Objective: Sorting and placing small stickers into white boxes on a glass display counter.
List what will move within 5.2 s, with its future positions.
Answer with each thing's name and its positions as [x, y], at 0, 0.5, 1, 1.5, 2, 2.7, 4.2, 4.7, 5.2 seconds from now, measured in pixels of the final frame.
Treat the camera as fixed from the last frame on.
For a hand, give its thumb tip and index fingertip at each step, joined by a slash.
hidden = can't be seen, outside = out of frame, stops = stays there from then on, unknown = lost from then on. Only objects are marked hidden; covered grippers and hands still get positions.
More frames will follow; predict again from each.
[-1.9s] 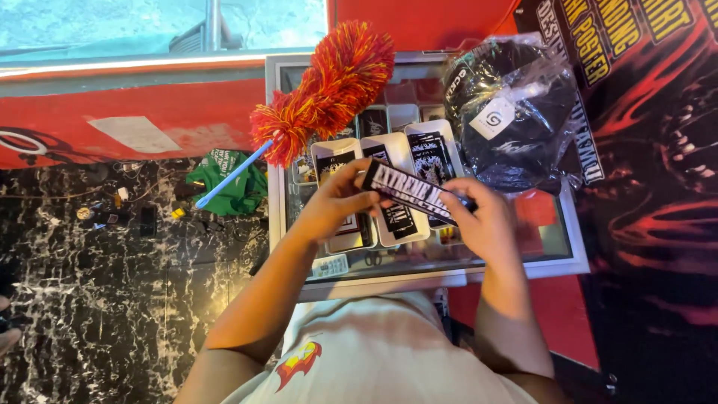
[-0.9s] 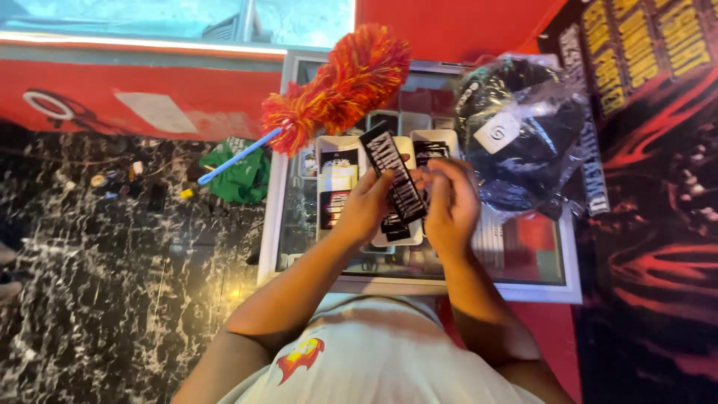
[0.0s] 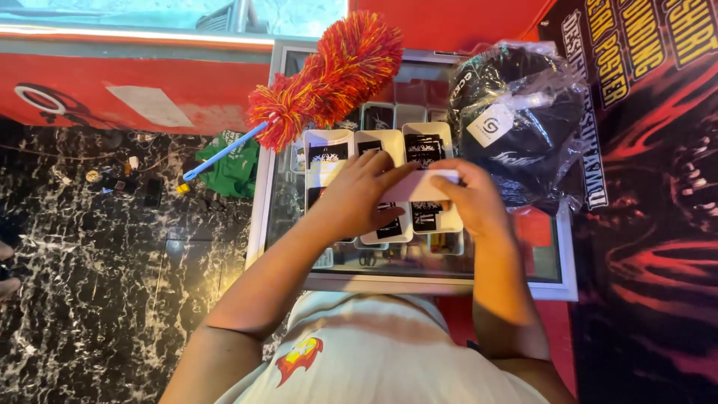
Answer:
black Extreme Metal sticker: [413, 185] [412, 177] [416, 174] [429, 179] [404, 191] [422, 181] [418, 196] stops
black Extreme Metal sticker: [385, 215] [385, 215] [385, 215] [385, 215] [385, 215] [385, 201] [439, 170] [422, 163] [393, 177]
left hand: [398, 214]/[414, 166] [379, 174]/[383, 153] [365, 168]/[383, 160] [386, 167]/[376, 133] [401, 165]/[397, 122] [387, 204]/[382, 148] [401, 185]/[395, 150] [412, 198]/[398, 153] [388, 177]/[399, 179]
right hand: [433, 179]/[433, 166] [442, 172]/[445, 164] [474, 172]/[462, 156] [447, 192]/[452, 190] [423, 200]/[418, 192] [417, 192]/[418, 174] [418, 168]/[427, 161] [437, 183]/[430, 196] [404, 185]/[411, 150]

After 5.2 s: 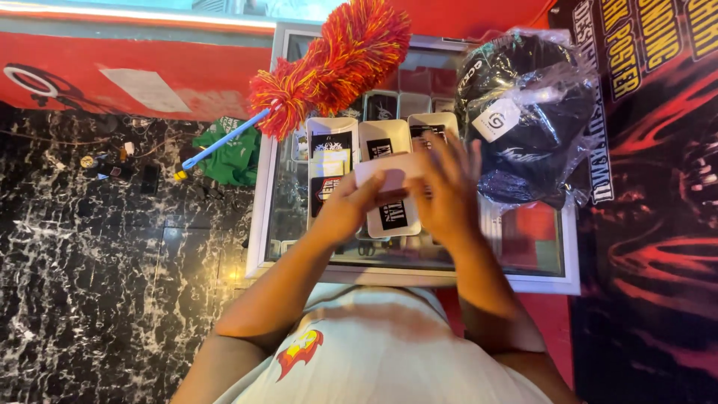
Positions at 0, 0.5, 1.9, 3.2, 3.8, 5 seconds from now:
black Extreme Metal sticker: [402, 171] [423, 182] [394, 166] [404, 156] [404, 175] [374, 159]
left hand: [392, 168]/[404, 170] [389, 173]/[390, 172] [372, 161]/[389, 153] [374, 165]/[382, 157] [378, 174]/[386, 170] [372, 151]/[389, 151]
right hand: [409, 176]/[416, 140] [449, 179]/[437, 146] [409, 185]/[434, 145] [466, 167]/[474, 148] [444, 169]/[449, 155] [467, 160]/[479, 137]

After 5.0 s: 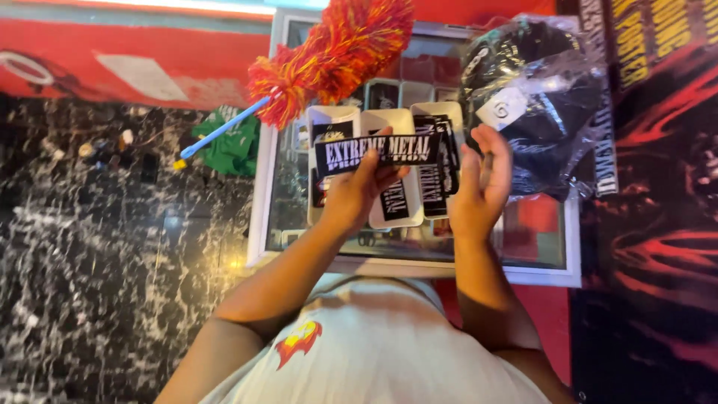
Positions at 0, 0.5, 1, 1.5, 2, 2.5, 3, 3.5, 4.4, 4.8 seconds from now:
black Extreme Metal sticker: [377, 153] [457, 155] [413, 154] [442, 151] [439, 183] [433, 159] [446, 163] [445, 168] [431, 177] [431, 177]
black Extreme Metal sticker: [392, 189] [392, 189] [392, 189] [392, 189] [392, 189] [392, 189] [392, 189] [402, 190] [414, 156] [427, 166]
left hand: [375, 144]/[392, 144] [329, 123]/[348, 111] [394, 160]/[404, 141] [386, 153]/[390, 156] [408, 172]/[417, 159] [414, 155]/[413, 129] [402, 174]/[403, 140] [397, 146]/[401, 136] [402, 112]/[406, 106] [408, 113]/[403, 112]
right hand: [472, 153]/[485, 130] [479, 166]/[483, 159] [445, 160]/[443, 141] [431, 168]/[434, 152] [426, 164]/[413, 154] [412, 186]/[410, 163] [445, 164]/[449, 146] [428, 189]/[431, 173] [409, 176]/[412, 157] [409, 172]/[408, 166]

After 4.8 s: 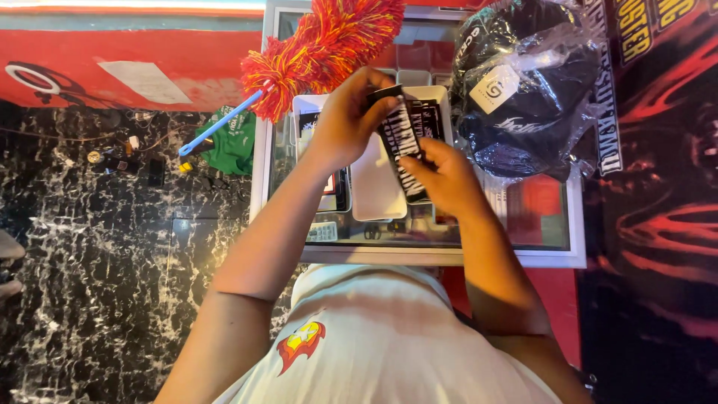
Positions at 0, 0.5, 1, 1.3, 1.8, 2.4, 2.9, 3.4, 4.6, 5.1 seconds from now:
black Extreme Metal sticker: [402, 144] [389, 129] [386, 136] [403, 146] [401, 151] [399, 144] [388, 148] [419, 166] [404, 136] [411, 136]
left hand: [395, 100]/[391, 98] [369, 127]/[386, 109] [370, 130]/[385, 117] [368, 141]/[385, 131] [395, 156]/[402, 152] [409, 159]/[411, 131] [395, 155]/[417, 137] [374, 161]/[379, 135] [318, 99]/[330, 82] [415, 142]/[420, 143]
right hand: [402, 160]/[401, 155] [460, 127]/[454, 104] [406, 154]/[436, 106] [440, 147]/[447, 126] [412, 166]/[417, 141] [399, 167]/[393, 152] [451, 133]/[418, 113] [435, 148]/[441, 140] [434, 164]/[437, 156] [433, 128]/[423, 108]

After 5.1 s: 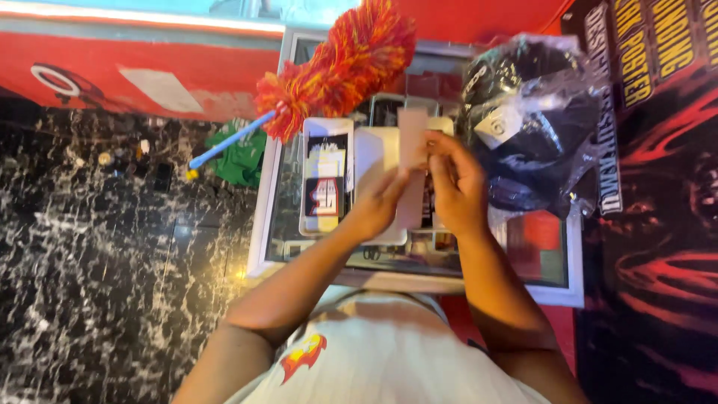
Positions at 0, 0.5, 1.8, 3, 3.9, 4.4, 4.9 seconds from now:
black Extreme Metal sticker: [412, 166] [394, 151] [376, 153] [392, 173] [378, 172] [375, 142] [427, 186]
left hand: [417, 168]/[421, 168] [387, 141]/[404, 156] [375, 149]/[392, 138] [377, 161]/[375, 143] [355, 161]/[372, 150] [324, 142]/[340, 131] [365, 172]/[383, 166]
right hand: [434, 157]/[426, 137] [393, 198]/[396, 162] [426, 175]/[428, 157] [406, 190]/[404, 177] [371, 194]/[390, 155] [417, 185]/[423, 155] [407, 178]/[412, 164]

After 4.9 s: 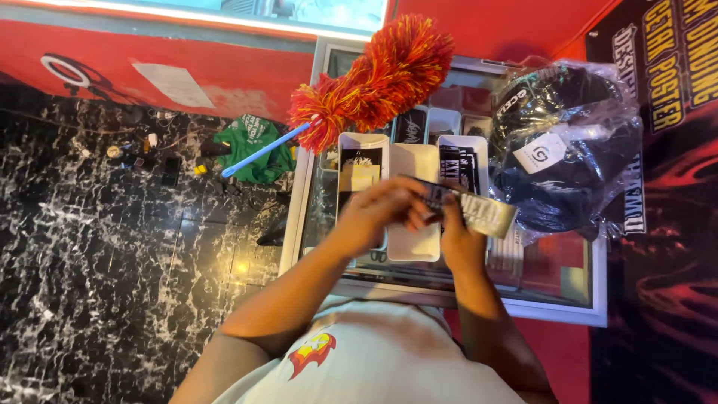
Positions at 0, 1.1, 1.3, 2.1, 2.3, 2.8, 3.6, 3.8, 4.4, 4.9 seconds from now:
black Extreme Metal sticker: [460, 206] [493, 187] [450, 201] [436, 185] [455, 204] [477, 200] [436, 182] [435, 191] [469, 194] [473, 194]
left hand: [407, 195]/[424, 189] [383, 188]/[402, 170] [398, 199]/[416, 178] [393, 187]/[414, 173] [415, 195]/[431, 185] [437, 196]/[447, 192] [418, 179]/[421, 185] [410, 181]/[418, 189] [411, 191]/[418, 190] [416, 186]/[436, 173]
right hand: [441, 198]/[445, 183] [524, 186]/[539, 185] [477, 193]/[492, 195] [497, 196]/[500, 178] [459, 217]/[461, 186] [462, 194]/[459, 193] [474, 220]/[465, 206] [474, 202]/[475, 181] [465, 197]/[469, 190] [463, 180]/[463, 184]

